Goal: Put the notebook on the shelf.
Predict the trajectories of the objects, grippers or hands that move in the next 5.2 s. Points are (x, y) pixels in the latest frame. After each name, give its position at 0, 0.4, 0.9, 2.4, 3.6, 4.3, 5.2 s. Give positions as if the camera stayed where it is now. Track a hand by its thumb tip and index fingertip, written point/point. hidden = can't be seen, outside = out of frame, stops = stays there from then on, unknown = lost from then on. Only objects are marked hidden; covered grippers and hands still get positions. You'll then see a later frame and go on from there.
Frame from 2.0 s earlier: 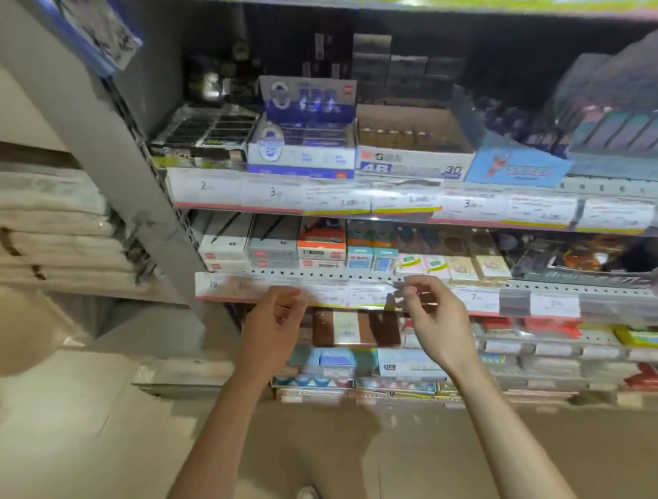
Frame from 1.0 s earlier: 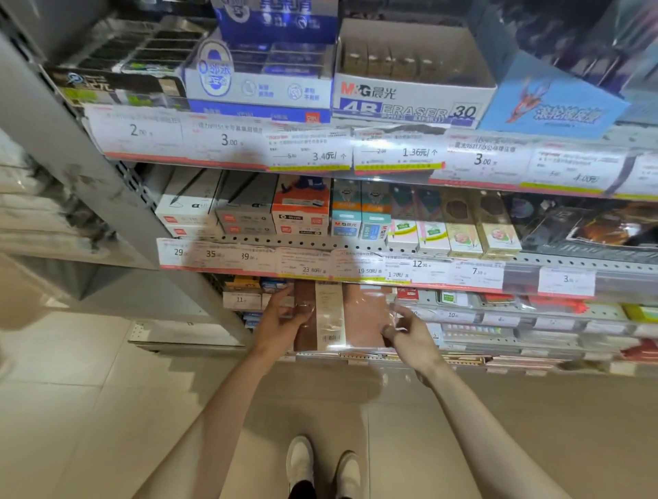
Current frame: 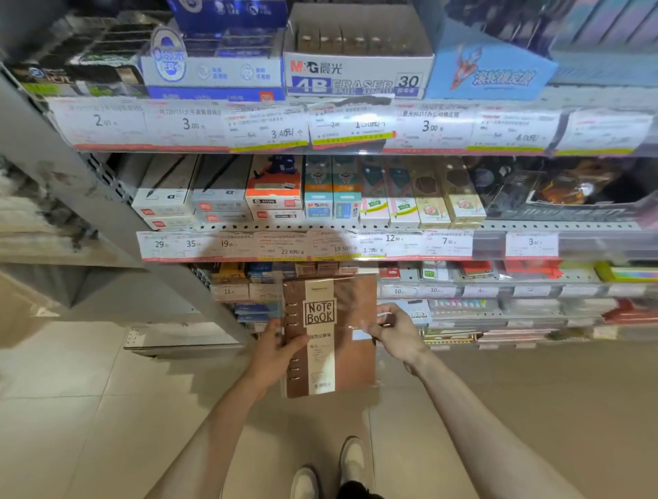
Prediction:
brown ring-binder notebook: (330, 334) (322, 363) (477, 346) outside outside outside outside
left hand: (308, 338)/(297, 323) (296, 360)/(285, 340) (407, 316)/(389, 281) outside outside outside outside
right hand: (365, 328)/(373, 320) (369, 354)/(381, 341) (538, 331)/(567, 314) outside outside outside outside

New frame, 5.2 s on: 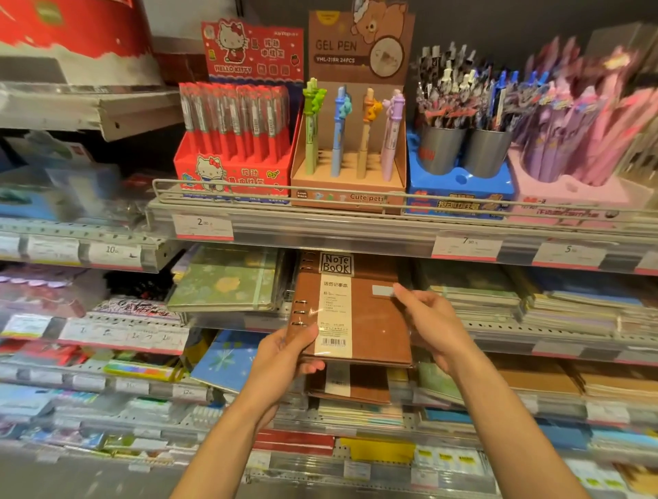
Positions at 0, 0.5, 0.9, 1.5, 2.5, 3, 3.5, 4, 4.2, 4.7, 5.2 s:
brown ring-binder notebook: (352, 303) (353, 284) (353, 286) (344, 274) (339, 271) stops
green floral notebook: (228, 278) (228, 278) (228, 278) (228, 278) (228, 278) (229, 278) (239, 279) (363, 286) (418, 289) (474, 292) (480, 291)
left hand: (317, 328)/(323, 327) (327, 306)/(321, 306) (316, 321)/(300, 304) (304, 290)/(298, 275) (174, 274)/(169, 276) (180, 286)/(184, 284) (187, 285)/(190, 277) (318, 286)/(314, 275) (376, 289)/(367, 278) (444, 292)/(429, 281) (455, 314)/(435, 286)
right hand: (392, 284)/(399, 296) (394, 305)/(413, 292) (386, 320)/(403, 289) (367, 301)/(379, 281) (284, 283)/(287, 289) (259, 287)/(256, 298) (277, 285)/(273, 291) (413, 294)/(409, 296) (472, 302)/(461, 304) (530, 306)/(516, 311) (508, 320)/(517, 293)

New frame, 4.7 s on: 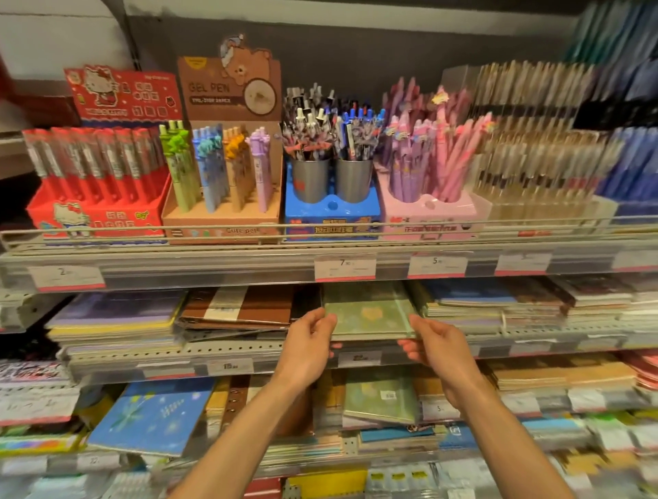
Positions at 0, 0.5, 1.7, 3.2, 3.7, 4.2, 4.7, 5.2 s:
green floral notebook: (367, 310) (371, 308) (361, 293) stops
brown ring-binder notebook: (269, 405) (269, 405) (269, 405) (279, 407) (275, 413) (274, 436) outside (234, 413)
left hand: (333, 314)/(326, 304) (345, 335)/(331, 309) (280, 327)/(271, 304) (237, 385)/(234, 387) (237, 388)/(234, 391) (235, 434)/(227, 420) outside/(192, 486) (158, 412)/(161, 394)
right hand: (413, 317)/(405, 323) (392, 334)/(404, 306) (369, 325)/(378, 303) (302, 384)/(313, 390) (299, 382)/(305, 389) (305, 411)/(313, 407) (296, 488)/(313, 468) (268, 401)/(294, 378)

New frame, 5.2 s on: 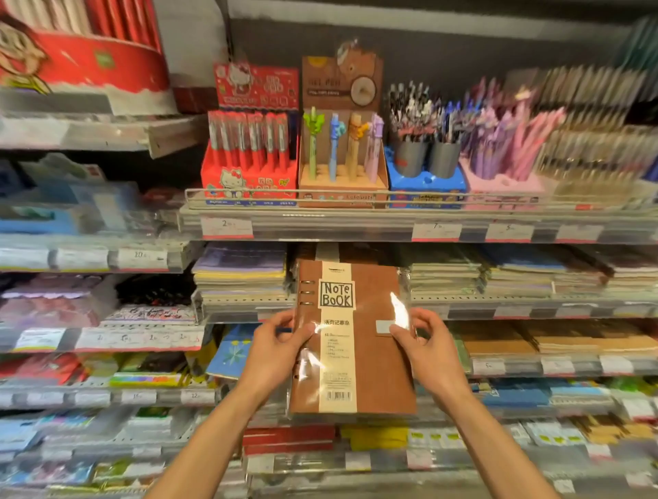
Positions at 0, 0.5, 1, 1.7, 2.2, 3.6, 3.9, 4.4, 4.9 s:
brown ring-binder notebook: (353, 337) (351, 296) (347, 287) (339, 267) (339, 259) (343, 258) stops
blue patterned notebook: (234, 352) (234, 352) (234, 352) (234, 352) (234, 352) (234, 352) (234, 352) (234, 352) (253, 354)
left hand: (313, 325)/(307, 316) (317, 303)/(305, 281) (314, 314)/(301, 281) (318, 286)/(298, 258) (315, 265)/(297, 244) (315, 275)/(298, 254) (297, 312)/(289, 300) (227, 350)/(225, 341) (227, 361)/(227, 353)
right hand: (393, 321)/(407, 309) (389, 282)/(399, 275) (390, 317)/(401, 298) (380, 281)/(396, 267) (367, 271)/(379, 254) (382, 281)/(395, 259) (386, 314)/(387, 307) (326, 347)/(320, 344) (288, 365)/(298, 357)

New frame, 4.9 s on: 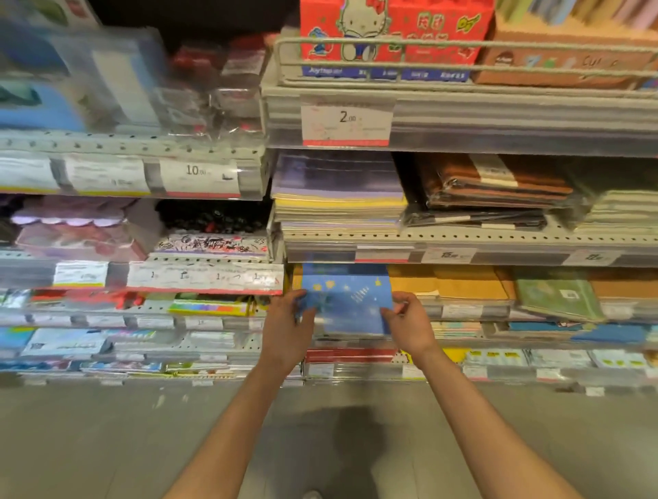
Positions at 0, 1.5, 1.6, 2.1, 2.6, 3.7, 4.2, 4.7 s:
blue patterned notebook: (347, 299) (371, 362) (374, 363) (368, 280) (354, 254) (347, 191) (344, 192) (337, 176)
left hand: (313, 306)/(310, 294) (322, 368)/(314, 353) (323, 372)/(315, 356) (305, 292)/(294, 277) (296, 250)/(290, 222) (293, 215)/(282, 192) (295, 274)/(310, 234) (303, 244)/(307, 192)
right hand: (382, 308)/(391, 298) (415, 372)/(435, 368) (419, 373)/(436, 370) (423, 301)/(433, 294) (409, 256)/(416, 261) (410, 224)/(422, 196) (386, 243)/(388, 220) (375, 210)/(372, 187)

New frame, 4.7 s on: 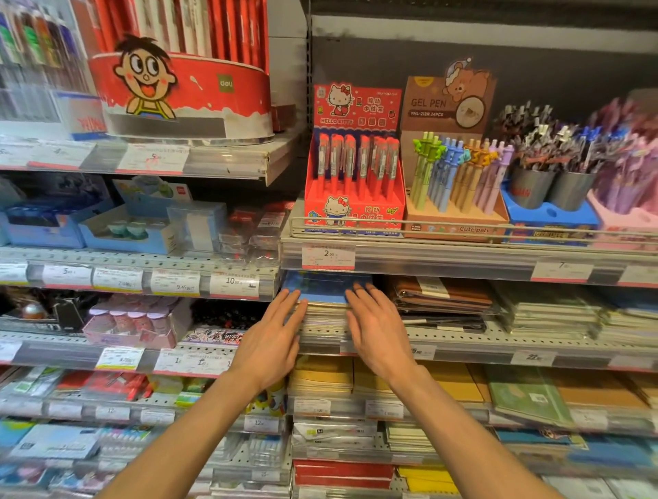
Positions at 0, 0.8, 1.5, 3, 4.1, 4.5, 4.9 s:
green notebook with barcode sticker: (527, 393) (527, 393) (527, 393) (540, 412) (583, 470) (607, 394) (600, 354)
left hand: (299, 334)/(304, 297) (304, 351)/(297, 323) (379, 393)/(373, 383) (509, 403)/(494, 397) outside/(535, 472) (579, 424)/(556, 394) (577, 373)/(549, 350)
right hand: (350, 311)/(349, 295) (354, 362)/(360, 337) (475, 419)/(473, 408) (572, 425)/(565, 415) outside (655, 431)/(650, 415) (642, 371)/(636, 365)

